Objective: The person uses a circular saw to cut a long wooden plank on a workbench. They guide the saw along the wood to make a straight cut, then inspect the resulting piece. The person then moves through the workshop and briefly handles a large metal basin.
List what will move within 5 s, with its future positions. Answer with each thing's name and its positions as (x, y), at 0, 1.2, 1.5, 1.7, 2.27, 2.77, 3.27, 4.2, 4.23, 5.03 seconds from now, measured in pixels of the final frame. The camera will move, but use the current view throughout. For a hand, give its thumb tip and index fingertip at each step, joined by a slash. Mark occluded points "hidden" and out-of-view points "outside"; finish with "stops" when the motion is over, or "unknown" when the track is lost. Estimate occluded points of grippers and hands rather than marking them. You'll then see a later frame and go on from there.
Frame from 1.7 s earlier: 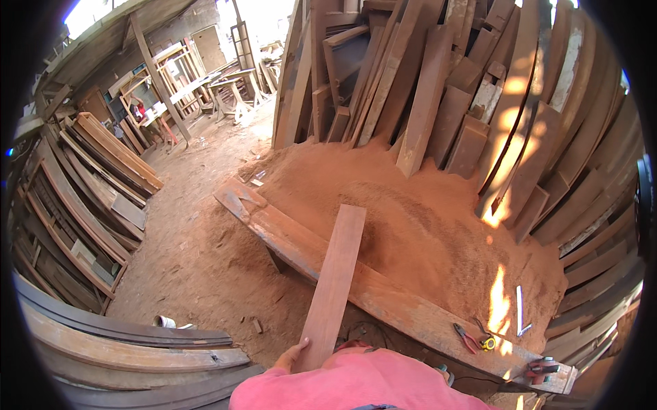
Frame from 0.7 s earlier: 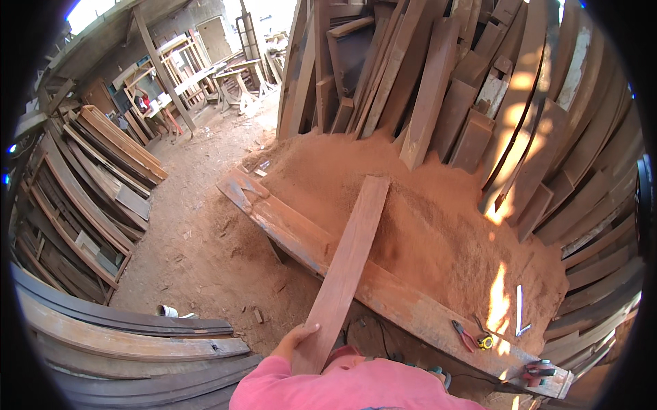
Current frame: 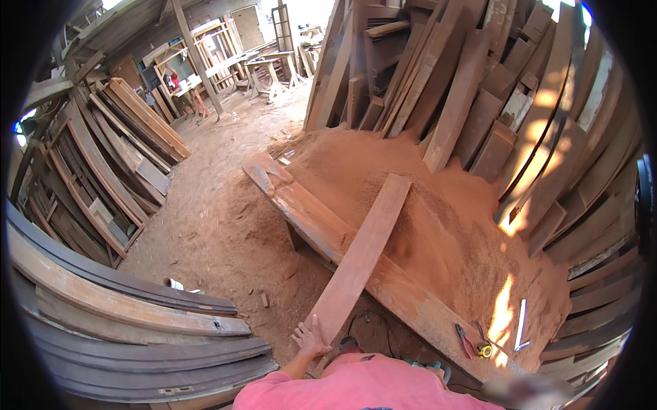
long reddish wooden plank: (361, 260) (357, 273) (352, 276) (351, 270) (346, 269) (345, 267) (345, 266) (357, 271) (357, 271) (346, 275)
teal circular saw: (431, 369) (419, 367) (420, 370) (418, 371) (415, 374) (411, 369) (423, 371) (440, 383) stops
left hand: (330, 348)/(313, 316) (296, 348)/(304, 346) (291, 345)/(298, 343) (286, 337)/(303, 338) (316, 355)/(331, 360) (316, 344)/(319, 346) (325, 343)/(325, 337) (387, 340)/(380, 330) stops
right hand: (425, 369)/(425, 372) (422, 368)/(421, 370) (421, 371)/(421, 373) (419, 369)/(418, 374) (417, 374)/(416, 378) (414, 369)/(414, 373) (425, 371)/(425, 375) (440, 385)/(442, 389) stops

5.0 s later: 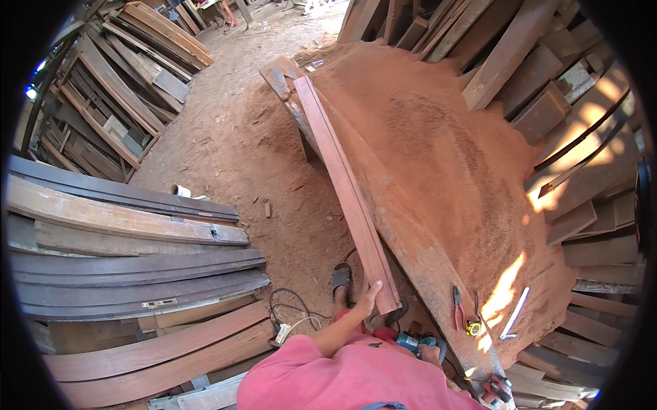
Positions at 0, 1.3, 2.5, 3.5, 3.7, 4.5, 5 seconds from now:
long reddish wooden plank: (350, 197) (368, 183) (383, 192) stops
teal circular saw: (420, 344) (415, 347) (408, 346) (356, 293) (371, 294) (429, 294) (429, 291)
left hand: (378, 284)/(373, 272) (384, 257)/(409, 249) (401, 300)/(421, 280) (334, 294)/(343, 294) (350, 287)/(358, 284) (406, 279)/(404, 276) (407, 278)/(403, 276)
right hand: (420, 347)/(420, 351) (413, 346)/(413, 350) (405, 344)/(406, 349) (348, 318)/(350, 306) (370, 325)/(373, 311) (437, 321)/(438, 309) (438, 321)/(439, 310)

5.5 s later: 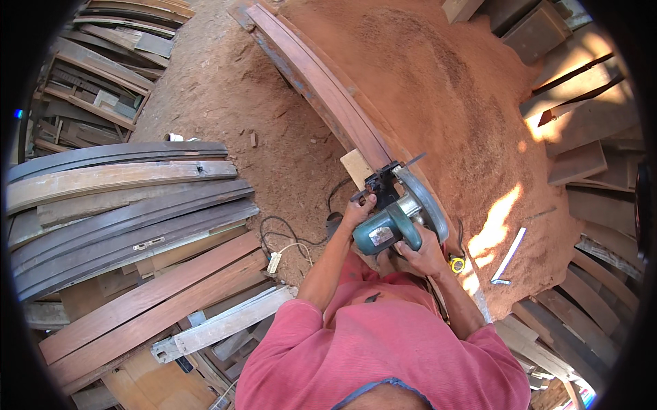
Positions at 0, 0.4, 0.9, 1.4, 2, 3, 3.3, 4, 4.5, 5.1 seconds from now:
teal circular saw: (396, 209) (390, 200) (382, 188) (375, 177) (364, 165) (348, 141) (343, 135) (335, 121) (329, 123) (327, 107)
left hand: (374, 195)/(372, 194) (368, 186)/(366, 187) (361, 174)/(359, 173) (355, 163)/(355, 162) (347, 153)/(347, 153) (329, 130)/(332, 129) (323, 125)/(327, 127) (332, 166)/(328, 159) (333, 160)/(333, 157) (340, 147)/(335, 143)
right hand: (400, 243)/(404, 234) (395, 233)/(398, 226) (387, 219)/(390, 212) (378, 205)/(382, 199) (369, 190)/(371, 182) (345, 160)/(348, 151) (341, 153)/(346, 145) (324, 142)/(329, 135) (321, 143)/(327, 133) (319, 124)/(325, 118)

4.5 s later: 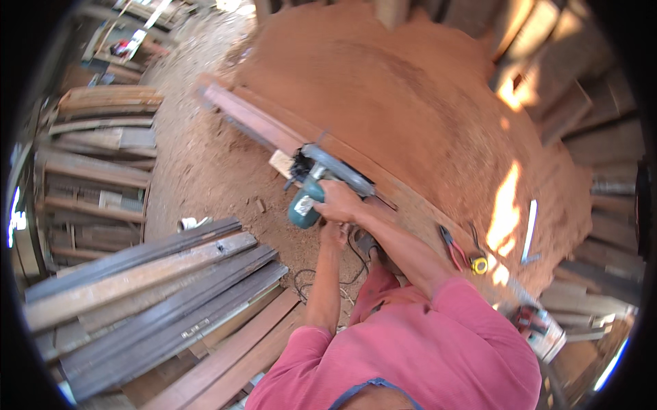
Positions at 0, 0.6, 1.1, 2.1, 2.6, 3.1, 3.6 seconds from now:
teal circular saw: (321, 179) (314, 166) (309, 160) (294, 146) (282, 139) (267, 127) (258, 122)
left hand: (338, 210)/(337, 207) (339, 197)/(334, 195) (332, 192)/(326, 188) (316, 175)/(314, 175) (302, 169)/(300, 169) (289, 155)/(287, 157) (277, 148)/(277, 149)
right hand: (318, 204)/(321, 193) (311, 188)/(315, 179) (303, 180)/(307, 172) (286, 163)/(290, 155) (274, 155)/(277, 148) (259, 141)/(262, 135) (247, 134)/(252, 128)

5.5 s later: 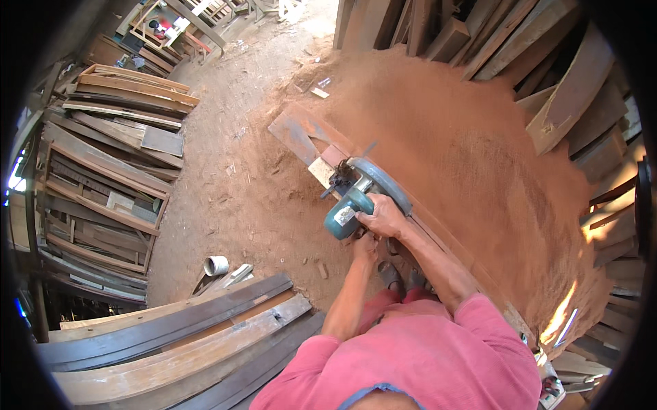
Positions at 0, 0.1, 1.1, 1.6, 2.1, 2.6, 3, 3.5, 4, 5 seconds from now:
teal circular saw: (362, 192) (363, 193) (335, 167) (326, 160) (318, 155) (314, 149) (308, 145) (293, 134) (283, 201) (350, 309)
left hand: (378, 225)/(372, 221) (376, 223)/(370, 220) (351, 200)/(348, 201) (343, 193)/(340, 193) (336, 187)/(332, 187) (328, 181)/(327, 185) (323, 174)/(322, 179) (310, 166)/(307, 167) (304, 233)/(306, 231) (322, 306)/(339, 307)
right hand: (359, 216)/(362, 206) (357, 213)/(360, 204) (330, 186)/(333, 178) (320, 176)/(323, 169) (312, 169)/(315, 164) (307, 163)/(312, 159) (301, 156)/(306, 153) (285, 146)/(288, 143) (276, 219)/(278, 211) (334, 333)/(334, 327)

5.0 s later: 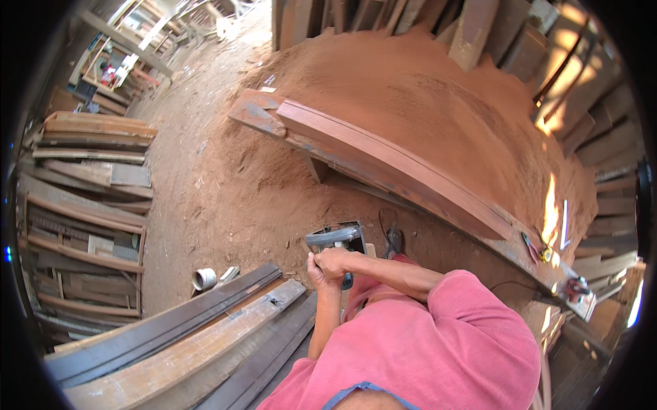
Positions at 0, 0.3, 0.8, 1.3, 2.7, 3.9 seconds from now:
teal circular saw: (337, 245) (347, 250) (365, 260) (399, 270) (373, 342) (366, 333)
red-handled pliers: (530, 246) (530, 246) (538, 246) (523, 245) (406, 356) (403, 339)
left hand: (309, 252)/(326, 248) (321, 256)/(332, 256) (348, 262)/(348, 266) (384, 276)/(383, 279) (379, 359)/(381, 357) (371, 352)/(372, 350)
right hand: (328, 272)/(327, 270) (339, 280)/(336, 273) (518, 241)/(519, 239) (517, 254)/(518, 252) (422, 349)/(413, 355) (421, 338)/(419, 337)

